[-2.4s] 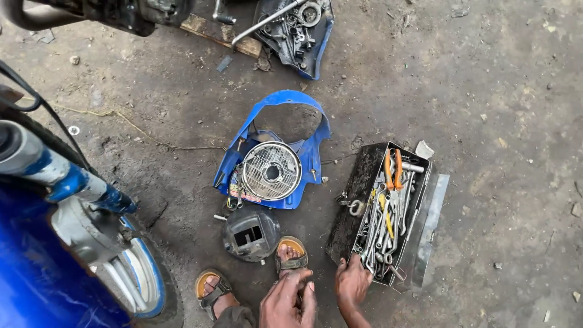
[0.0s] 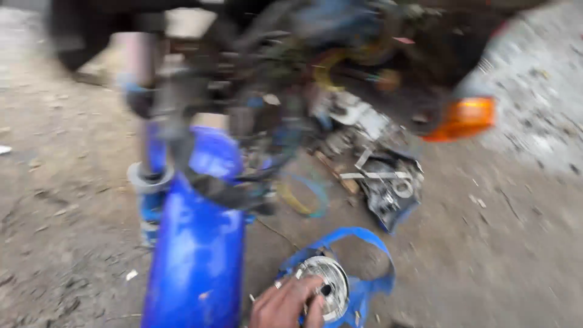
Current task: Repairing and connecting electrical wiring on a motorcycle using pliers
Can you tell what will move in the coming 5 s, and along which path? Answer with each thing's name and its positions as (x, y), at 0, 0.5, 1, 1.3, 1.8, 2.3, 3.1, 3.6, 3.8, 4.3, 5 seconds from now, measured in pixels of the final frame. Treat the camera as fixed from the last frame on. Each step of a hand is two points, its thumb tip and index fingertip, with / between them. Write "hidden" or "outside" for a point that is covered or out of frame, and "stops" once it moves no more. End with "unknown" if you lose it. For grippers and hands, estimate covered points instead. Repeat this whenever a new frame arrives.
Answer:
black-sleeved wiring harness: (232, 187) (232, 187) (232, 187) (232, 187) (232, 187) (232, 187) (261, 137) (243, 176) (210, 185) (253, 177) (253, 154)
thin yellow and red wire bundle: hidden hidden hidden hidden (326, 98) (357, 118) (344, 110) (365, 116) (362, 117) (356, 119) (353, 115)
left hand: (316, 292)/(317, 276) (302, 301)/(301, 282) (357, 190)/(362, 166) (316, 79)/(300, 73) (311, 139)/(306, 128) (318, 196)/(314, 177) (267, 153)/(239, 116) (191, 161)/(198, 140) (122, 166)/(141, 150) (240, 188)/(210, 156) (186, 99)/(189, 107)

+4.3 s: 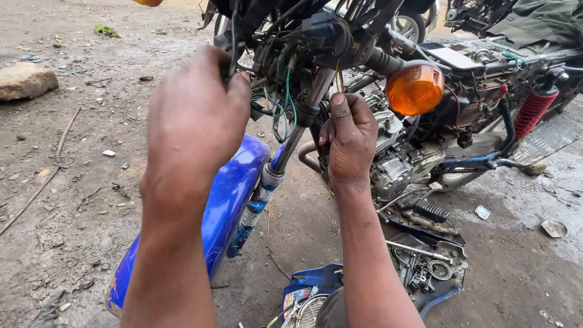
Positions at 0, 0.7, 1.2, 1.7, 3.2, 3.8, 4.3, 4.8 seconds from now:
black-sleeved wiring harness: (255, 96) (260, 80) (274, 90) (292, 96) (228, 73) stops
thin yellow and red wire bundle: (339, 80) (337, 77) (340, 78) (342, 81) (322, 75) hidden hidden (328, 82)
left hand: (239, 72)/(231, 64) (225, 16)/(225, 18) (253, 19)/(246, 18) (266, 38)/(265, 31) (311, 77)/(318, 63) unknown
right hand: (337, 95)/(331, 109) (336, 94)/(329, 105) (342, 95)/(333, 105) (346, 97)/(338, 108) (319, 116)/(313, 130) (329, 115)/(323, 112) (333, 104)/(330, 122) (339, 93)/(335, 97)

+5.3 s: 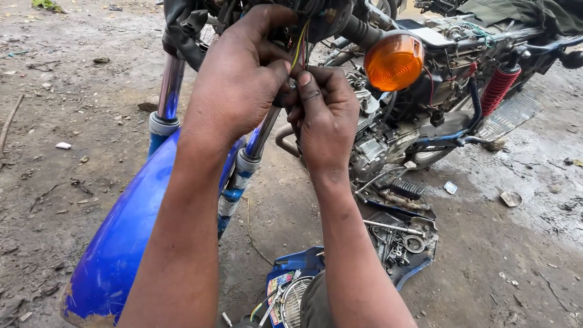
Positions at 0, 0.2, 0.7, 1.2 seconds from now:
thin yellow and red wire bundle: (302, 47) (303, 48) (311, 57) (300, 78)
left hand: (284, 69)/(300, 25) (287, 74)/(305, 35) (304, 61)/(311, 41) (304, 77)/(309, 67)
right hand: (304, 76)/(301, 79) (307, 78)/(301, 85) (312, 87)/(301, 91) (300, 103)/(297, 92)

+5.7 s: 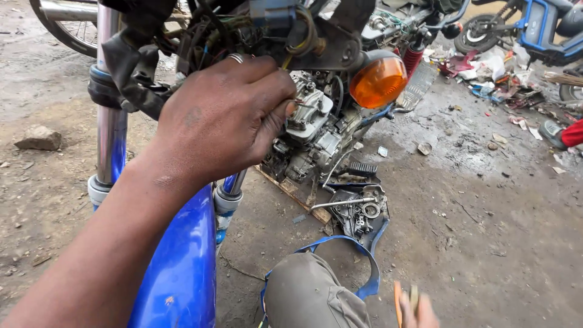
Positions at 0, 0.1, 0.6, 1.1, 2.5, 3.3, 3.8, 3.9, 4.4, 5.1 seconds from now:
orange-handled pliers: (404, 305) (407, 265) (314, 146) (303, 154) (325, 148) (333, 135) (335, 128) (333, 124) (328, 117) (331, 127)
thin yellow and red wire bundle: (288, 60) (287, 64) (299, 43) (283, 49) (288, 53) (290, 60) (301, 56) (302, 56) (298, 60) (305, 51)
left hand: (289, 106)/(277, 105) (291, 104)/(280, 103) (282, 64)/(289, 83) (258, 51)/(283, 70) (299, 89)/(312, 83) (312, 97)/(299, 111) (312, 97)/(325, 91) (311, 94)/(324, 93) (303, 95)/(311, 99) (311, 99)/(314, 96)
right hand: (406, 280)/(411, 296) (419, 247)/(413, 267) (409, 100)/(372, 107) (329, 138)/(331, 127) (299, 166)/(293, 167) (301, 157)/(299, 160) (313, 141)/(325, 140) (313, 139)/(323, 127) (319, 135)/(327, 115) (302, 150)/(311, 160)

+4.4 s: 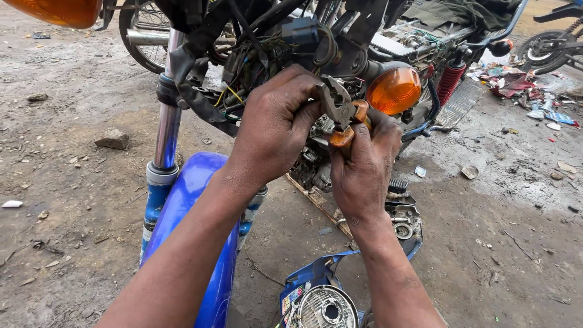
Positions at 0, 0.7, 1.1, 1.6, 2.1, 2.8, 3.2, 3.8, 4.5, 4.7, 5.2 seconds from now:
orange-handled pliers: (347, 122) (347, 129) (343, 132) (338, 131) (331, 162) (303, 186) (271, 208) (271, 196) (284, 216) (307, 196) (355, 157)
thin yellow and red wire bundle: (318, 69) (324, 62) (333, 58) (331, 63) (313, 74) (303, 83) (302, 76) stops
short gray wire piece: hidden hidden hidden hidden hidden (288, 159) (245, 130) (247, 121) (239, 69) (251, 66) (312, 116)
left hand: (321, 99)/(327, 103) (327, 102)/(330, 100) (326, 103)/(323, 103) (316, 107)/(317, 106) (314, 134)/(323, 131) (298, 103)/(312, 82) (256, 102)/(260, 54) (256, 103)/(264, 75) (236, 80)/(251, 59) (244, 83)/(260, 48) (288, 114)/(305, 129)
right hand: (338, 138)/(346, 120) (319, 148)/(328, 159) (315, 149)/(321, 159) (326, 157)/(313, 154) (306, 165)/(310, 164) (288, 190)/(297, 190) (275, 208)/(272, 201) (254, 210)/(261, 204) (289, 253)/(264, 233) (308, 237)/(285, 211) (343, 184)/(327, 164)

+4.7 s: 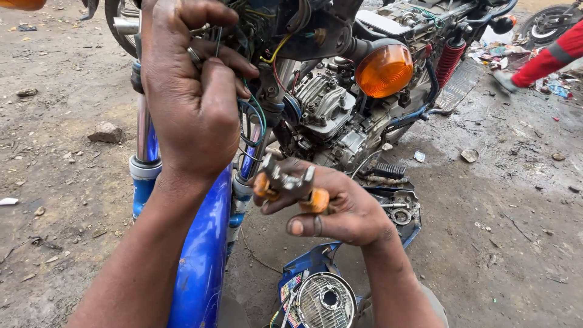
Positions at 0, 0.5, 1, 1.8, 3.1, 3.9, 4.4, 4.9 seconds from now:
orange-handled pliers: (291, 190) (342, 145) (384, 118) (358, 123) (336, 126) (329, 118) (322, 109) (323, 111)
thin yellow and red wire bundle: (276, 56) (276, 56) (276, 56) (276, 56) (276, 56) (314, 63) (309, 76) (297, 78)
short gray wire piece: (218, 47) (293, 102) (341, 137) (318, 148) (304, 146) hidden hidden hidden
left hand: (212, 67)/(225, 26) (264, 101)/(283, 117) (307, 161)/(319, 164) (300, 157)/(320, 143) (227, 39)/(228, 30) (304, 74)/(306, 68) (298, 84)/(297, 57) (298, 92)/(321, 41)
right hand: (291, 233)/(269, 206) (329, 175)/(313, 154) (355, 133)/(351, 130) (330, 139)/(330, 141) (312, 155)/(309, 144) (323, 155)/(328, 116) (313, 145)/(320, 105) (310, 134)/(321, 119)

